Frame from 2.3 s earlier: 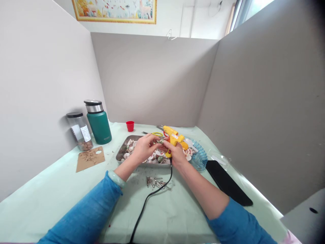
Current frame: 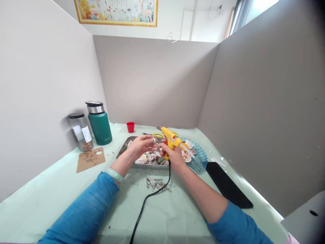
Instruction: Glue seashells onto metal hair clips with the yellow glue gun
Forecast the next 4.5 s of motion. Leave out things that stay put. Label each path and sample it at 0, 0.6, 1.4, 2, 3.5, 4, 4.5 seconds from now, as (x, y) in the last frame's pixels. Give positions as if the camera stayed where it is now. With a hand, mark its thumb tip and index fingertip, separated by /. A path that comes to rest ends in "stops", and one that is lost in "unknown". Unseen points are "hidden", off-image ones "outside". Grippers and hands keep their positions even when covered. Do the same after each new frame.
right hand: (161, 143)/(164, 142) (161, 144)/(163, 142) (161, 143)/(163, 142) (162, 144)/(163, 142) (163, 144)/(159, 141) (165, 140)/(163, 138) (161, 142)/(156, 142)

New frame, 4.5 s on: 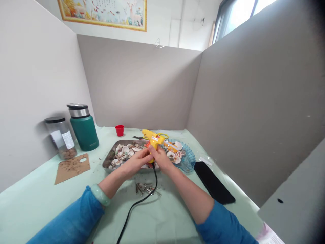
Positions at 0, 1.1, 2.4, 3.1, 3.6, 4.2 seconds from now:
yellow glue gun: (154, 140) (143, 133) (162, 135) (156, 142) stops
metal hair clip with shells: hidden (180, 145) (182, 155) stops
left hand: (155, 155)/(157, 155) (141, 143)/(145, 142) (132, 140)/(133, 143) (118, 158)/(118, 159) (121, 158)/(124, 159) (123, 148)/(126, 147)
right hand: (149, 145)/(145, 145) (180, 146)/(182, 142) (159, 139)/(156, 138) (149, 148)/(149, 147) stops

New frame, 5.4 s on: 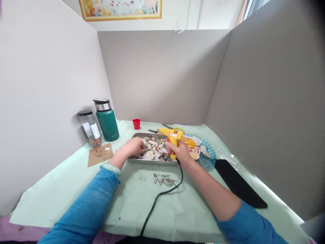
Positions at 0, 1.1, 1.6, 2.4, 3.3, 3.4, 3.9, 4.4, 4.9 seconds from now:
left hand: (141, 151)/(143, 151) (144, 143)/(144, 145) (146, 150)/(147, 151) (152, 147)/(153, 149) (142, 138)/(146, 137) (142, 138)/(144, 137) (132, 155)/(136, 157) (140, 149)/(142, 150) (140, 148)/(143, 150)

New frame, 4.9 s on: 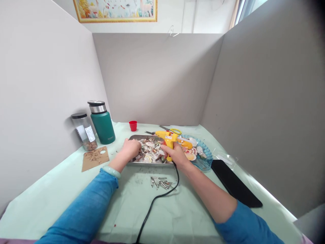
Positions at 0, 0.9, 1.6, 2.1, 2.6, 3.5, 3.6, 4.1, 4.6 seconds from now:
yellow glue gun: (169, 138) (170, 138) (168, 139) (173, 136) (172, 137) (171, 137) (169, 138) (164, 142) (164, 143)
left hand: (137, 150)/(140, 152) (148, 140)/(147, 139) (145, 138)/(146, 136) (140, 141)/(142, 139) (139, 153)/(142, 153) (146, 143)/(147, 142) (146, 143)/(146, 140) (144, 140)/(144, 139) (147, 136)/(143, 135)
right hand: (161, 146)/(162, 144) (162, 145)/(162, 144) (161, 147)/(160, 147) (165, 142)/(165, 142) (165, 142)/(164, 142) (164, 143)/(163, 143) (163, 145)/(162, 145) (158, 150)/(158, 150) (157, 150)/(159, 150)

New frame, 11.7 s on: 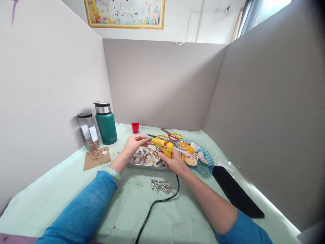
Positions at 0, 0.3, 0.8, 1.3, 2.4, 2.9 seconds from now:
yellow glue gun: (165, 146) (166, 145) (168, 144) (175, 140) stops
small seashell: (149, 140) (149, 139) (150, 140) (160, 147) stops
left hand: (150, 139)/(148, 139) (150, 139)/(148, 139) (151, 140)/(149, 139) (160, 148)/(159, 148) (161, 150)/(161, 149) (160, 148)/(162, 144)
right hand: (159, 154)/(159, 154) (159, 153)/(159, 153) (162, 150)/(162, 151) (166, 147)/(167, 145) stops

